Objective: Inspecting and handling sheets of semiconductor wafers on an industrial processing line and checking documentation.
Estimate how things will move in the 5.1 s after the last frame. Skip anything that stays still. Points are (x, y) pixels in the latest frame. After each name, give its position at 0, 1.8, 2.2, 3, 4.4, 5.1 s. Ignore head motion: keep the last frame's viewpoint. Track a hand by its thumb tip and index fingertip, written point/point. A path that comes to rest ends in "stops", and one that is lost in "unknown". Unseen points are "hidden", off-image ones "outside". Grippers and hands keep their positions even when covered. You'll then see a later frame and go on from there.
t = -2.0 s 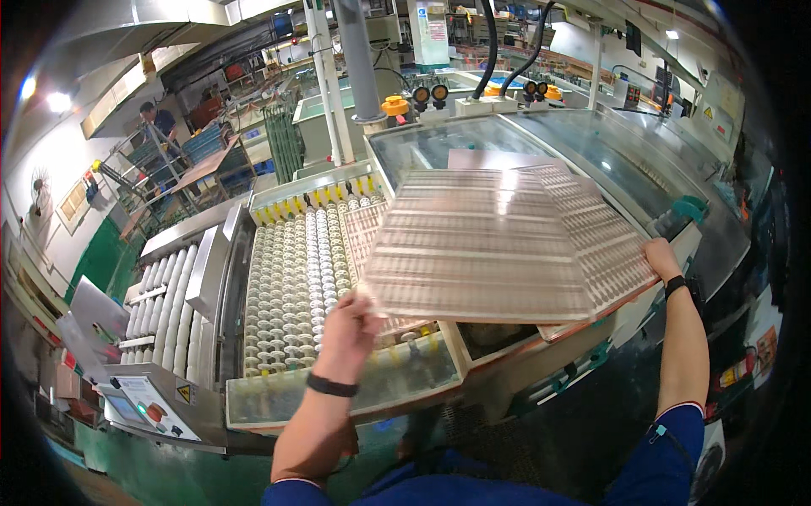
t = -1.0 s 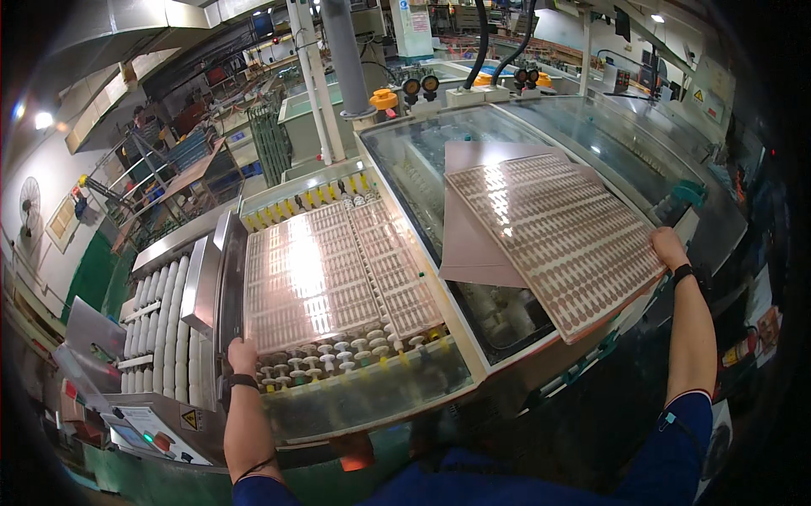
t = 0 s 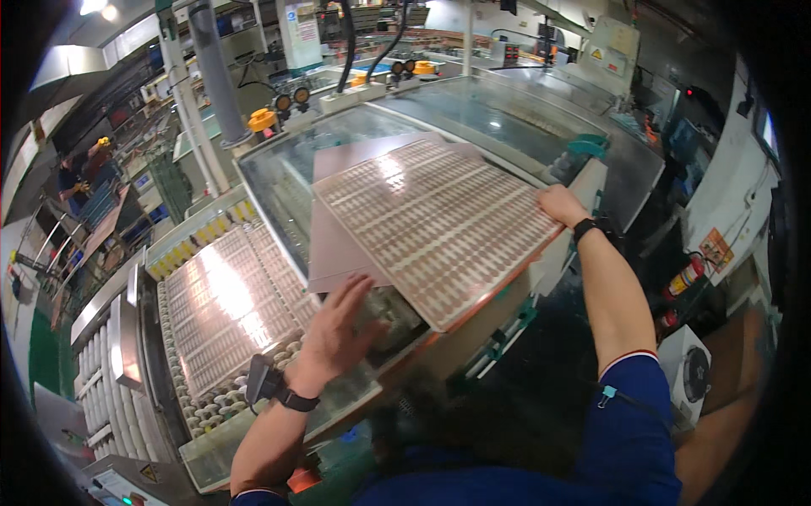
patterned copper panel: (437, 225) (437, 225) (437, 225) (437, 225) (437, 225) (408, 225)
left hand: (378, 326)/(365, 281) (537, 189)/(528, 186) (536, 189)/(524, 189) (334, 307)/(334, 300) (277, 354)/(267, 349) (328, 317)/(327, 310)
right hand: (540, 198)/(542, 199) (516, 184)/(517, 186) (518, 183)/(519, 187) (523, 196)/(528, 203) unknown

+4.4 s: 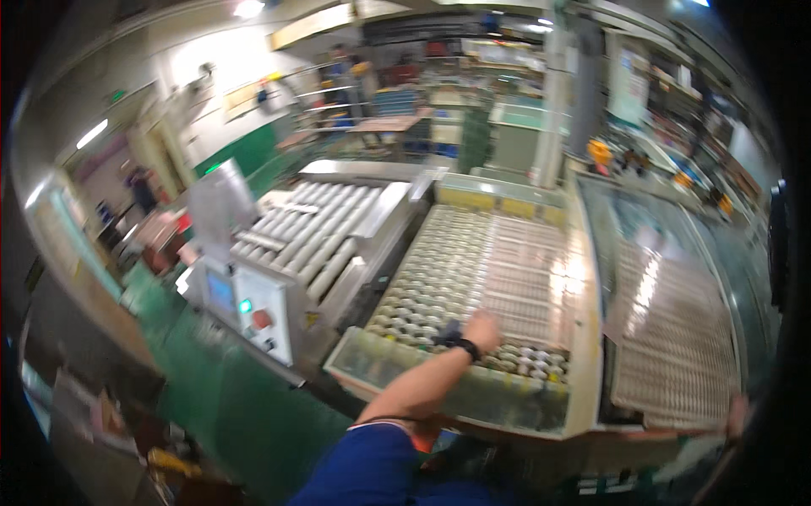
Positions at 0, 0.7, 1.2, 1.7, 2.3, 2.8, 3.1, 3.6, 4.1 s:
patterned copper panel: (672, 331) (677, 328) (668, 332) (657, 334) (519, 265) (465, 278) (462, 279) (521, 277) (521, 277)
left hand: (503, 333)/(498, 323) (608, 343)/(603, 338) (617, 363)/(613, 363) (581, 339)/(586, 331) (427, 277)/(436, 270) (379, 295)/(385, 293) (370, 294)/(374, 295) (495, 308)/(493, 290) (634, 397)/(658, 381)

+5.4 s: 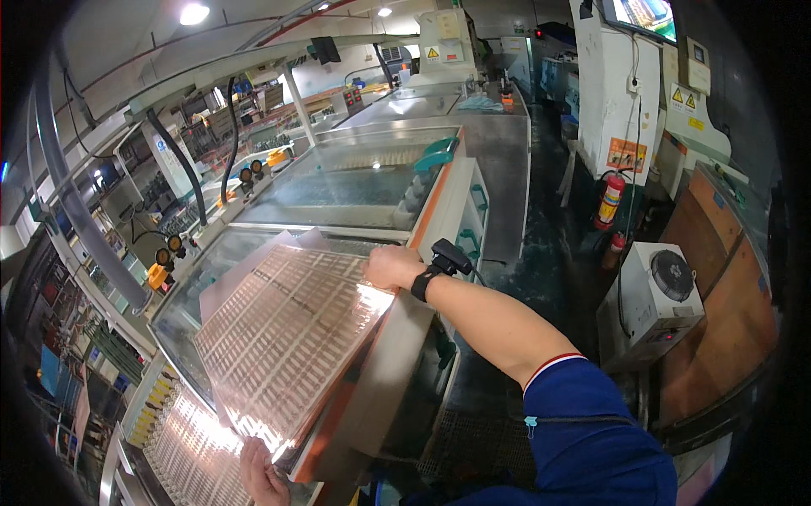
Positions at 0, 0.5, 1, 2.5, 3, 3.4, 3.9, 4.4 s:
left hand: (269, 463)/(263, 447) (269, 461)/(264, 446) (266, 464)/(262, 451) (238, 453)/(240, 440) (247, 448)/(249, 436) (247, 450)/(248, 440) (246, 453)/(248, 443) (248, 494)/(245, 483)
right hand: (367, 268)/(382, 272) (374, 269)/(378, 273) (374, 269)/(379, 272) (372, 267)/(386, 268) (370, 265)/(386, 265) (371, 264)/(386, 264) (370, 266)/(385, 265) (368, 259)/(379, 254)

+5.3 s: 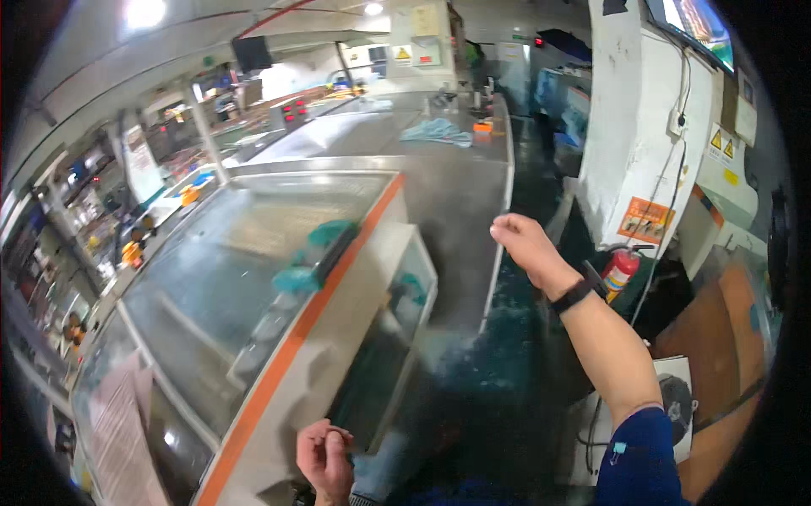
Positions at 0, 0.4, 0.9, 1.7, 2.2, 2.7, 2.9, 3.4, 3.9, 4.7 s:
left hand: (330, 440)/(331, 434) (342, 247)/(327, 242) (327, 237)/(309, 242) (353, 217)/(332, 225) (467, 132)/(453, 141) (474, 135)/(460, 143) (474, 142)/(462, 150) (476, 138)/(462, 145) (478, 147)/(459, 151) (479, 143)/(462, 144)
right hand: (490, 234)/(489, 232) (505, 117)/(505, 121) (455, 92)/(454, 96) (472, 74)/(468, 76) (481, 73)/(479, 76) (464, 72)/(464, 75) (466, 73)/(464, 75) (473, 67)/(469, 69) (475, 74)/(476, 78) (469, 73)/(465, 77)

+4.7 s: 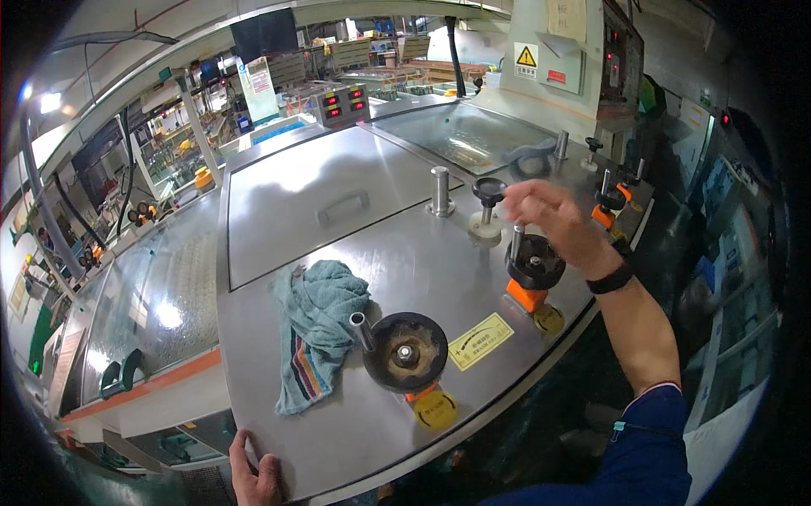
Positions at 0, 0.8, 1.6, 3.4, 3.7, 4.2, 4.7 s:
patterned copper panel: (68, 367) (68, 367) (68, 367) (68, 367) (68, 367) (74, 387) (66, 390)
right hand: (525, 204)/(510, 207) (634, 192)/(628, 197) (639, 180)/(635, 181) unknown

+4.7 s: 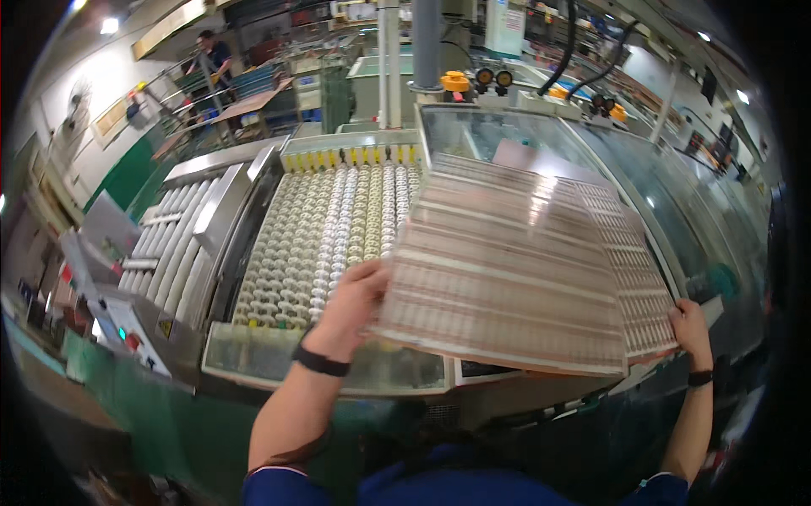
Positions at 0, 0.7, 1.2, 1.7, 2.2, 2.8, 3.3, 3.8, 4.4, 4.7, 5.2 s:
patterned copper panel: (507, 266) (362, 248) (377, 248) (384, 242) stops
patterned copper panel: (634, 272) (634, 272) (634, 272) (634, 272) (548, 266) (563, 268) (556, 250) (405, 232) (305, 230) (310, 231) (316, 229)
left hand: (388, 274)/(397, 268) (280, 277)/(281, 280) (313, 280)/(307, 284) (356, 305)/(346, 268) (449, 287)/(447, 265) (482, 301)/(483, 306) (470, 314)/(478, 305) (280, 273)/(288, 259) (232, 274)/(238, 266) (241, 275)/(243, 273) (298, 292)/(281, 264)
right hand: (674, 309)/(679, 315) (672, 304)/(672, 310) (674, 299)/(672, 309) (676, 308)/(675, 316) (652, 306)/(657, 314) (669, 314)/(668, 318) unknown

